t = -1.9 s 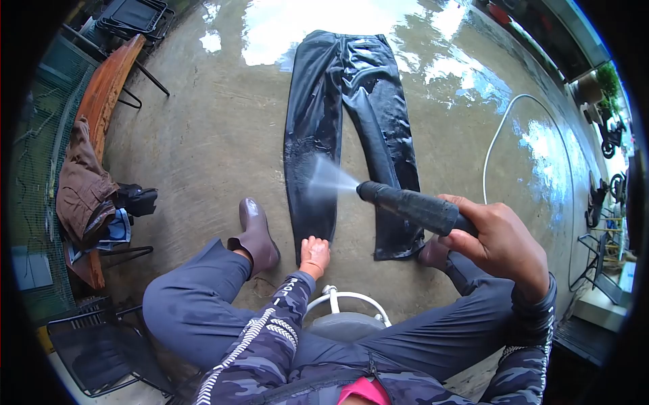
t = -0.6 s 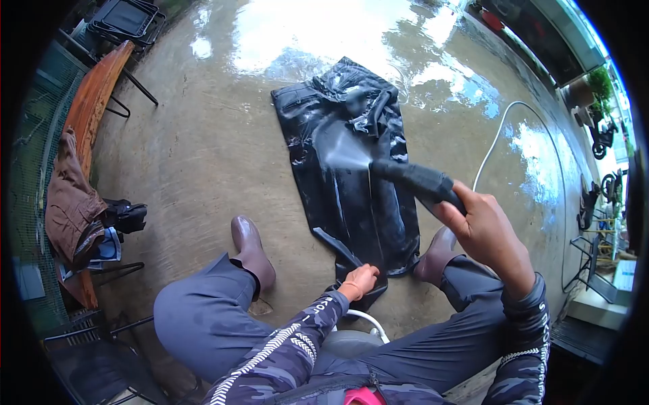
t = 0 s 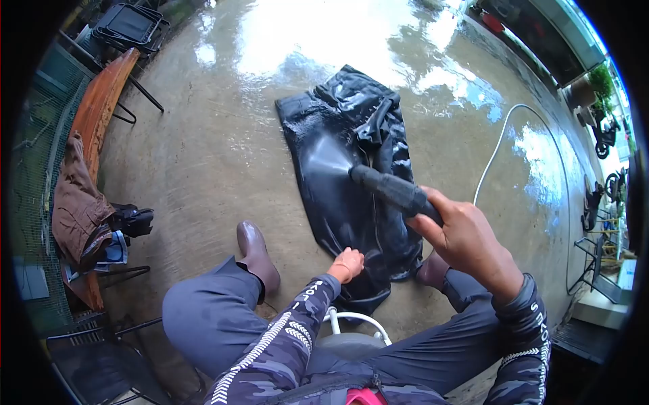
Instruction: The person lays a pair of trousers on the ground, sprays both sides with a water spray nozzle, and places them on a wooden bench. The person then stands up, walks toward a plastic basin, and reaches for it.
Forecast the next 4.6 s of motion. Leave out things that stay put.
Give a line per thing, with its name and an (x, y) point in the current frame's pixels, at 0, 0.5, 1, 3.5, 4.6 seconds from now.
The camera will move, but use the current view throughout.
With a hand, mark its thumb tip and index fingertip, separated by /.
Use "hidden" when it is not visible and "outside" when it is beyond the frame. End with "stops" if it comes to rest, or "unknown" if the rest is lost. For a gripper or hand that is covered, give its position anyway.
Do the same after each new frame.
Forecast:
black trousers: (350, 177) (350, 197) (352, 198) (392, 193) (360, 198)
black spray nozzle with hose: (398, 192) (377, 195) (379, 217) hidden (380, 166)
left hand: (362, 267)/(359, 264) (383, 304)/(380, 304) (339, 248)/(338, 238) unknown
right hand: (408, 220)/(415, 199) (388, 219)/(396, 198) (393, 232)/(399, 213) unknown

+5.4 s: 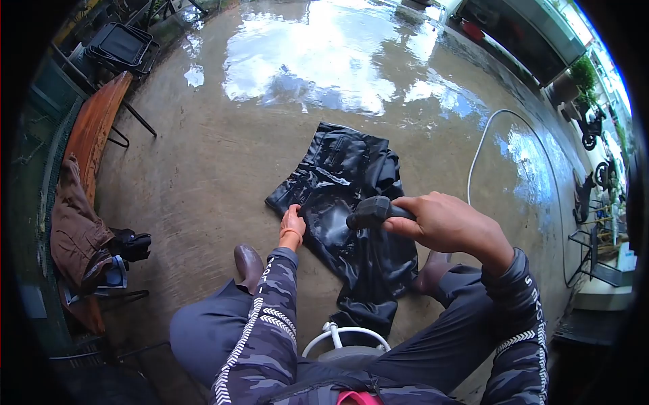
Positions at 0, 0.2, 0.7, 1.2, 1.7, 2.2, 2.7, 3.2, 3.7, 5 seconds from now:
black trousers: (350, 213) (349, 216) (350, 217) (351, 215) (355, 210) (353, 221) (353, 226) (350, 220) (354, 224) (308, 239)
black spray nozzle with hose: (375, 213) (378, 199) (399, 201) (418, 183) (415, 179) (390, 199) (381, 229) (376, 259) (443, 178) (461, 203)
left hand: (300, 219)/(299, 208) (309, 229)/(304, 209) (323, 237)/(326, 224) (327, 228)/(319, 211) (323, 222)/(323, 221) (353, 260)/(348, 253) (309, 264)/(298, 263) (294, 265)/(294, 265) (290, 261)/(289, 261) (358, 330)/(359, 329)
right hand: (385, 223)/(399, 218) (390, 215)/(400, 210) (414, 217)/(420, 210) (430, 196)/(438, 197) (429, 184)/(436, 187) (405, 213)/(409, 206) (395, 238)/(403, 229) (391, 273)/(400, 257) (455, 195)/(455, 195) (477, 220)/(473, 218)

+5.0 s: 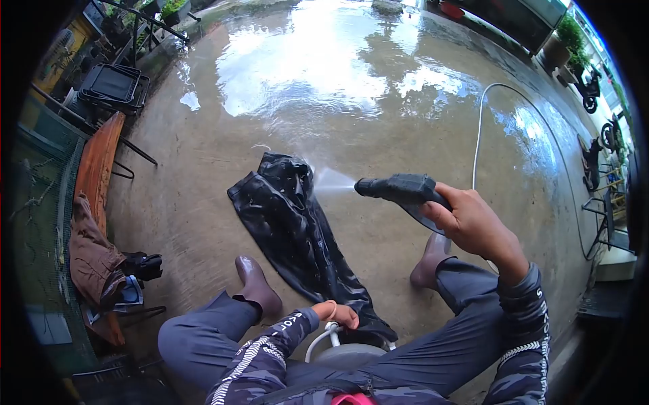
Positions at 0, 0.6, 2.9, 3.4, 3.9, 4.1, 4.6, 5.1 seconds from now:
black trousers: (299, 243) (299, 229) (93, 281) stops
black spray nozzle with hose: (403, 190) (330, 204) hidden hidden hidden hidden hidden hidden
left hand: (354, 327)/(355, 326) (344, 266)/(310, 256) (149, 343)/(138, 333) unknown
right hand: (420, 207)/(425, 205) (358, 220)/(366, 210) (473, 296)/(467, 266) unknown

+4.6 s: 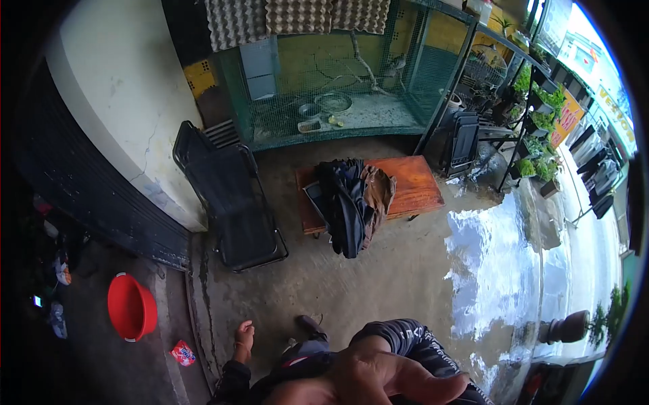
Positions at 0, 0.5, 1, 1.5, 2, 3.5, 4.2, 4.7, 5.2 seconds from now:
left hand: (254, 327)/(252, 321) (254, 382)/(254, 384) (221, 336)/(220, 336) (270, 377)/(271, 377) (201, 400)/(196, 398) (198, 388)/(195, 385) (206, 386)/(208, 386) (211, 386)/(213, 387) (213, 388)/(212, 388)

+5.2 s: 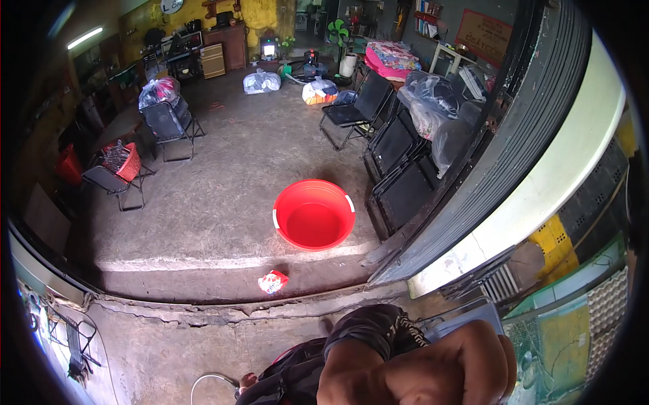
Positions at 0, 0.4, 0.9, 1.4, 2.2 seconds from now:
right hand: outside (501, 395)/outside (500, 399)/(474, 402) (514, 383)/(482, 392) (321, 205)/(338, 177)

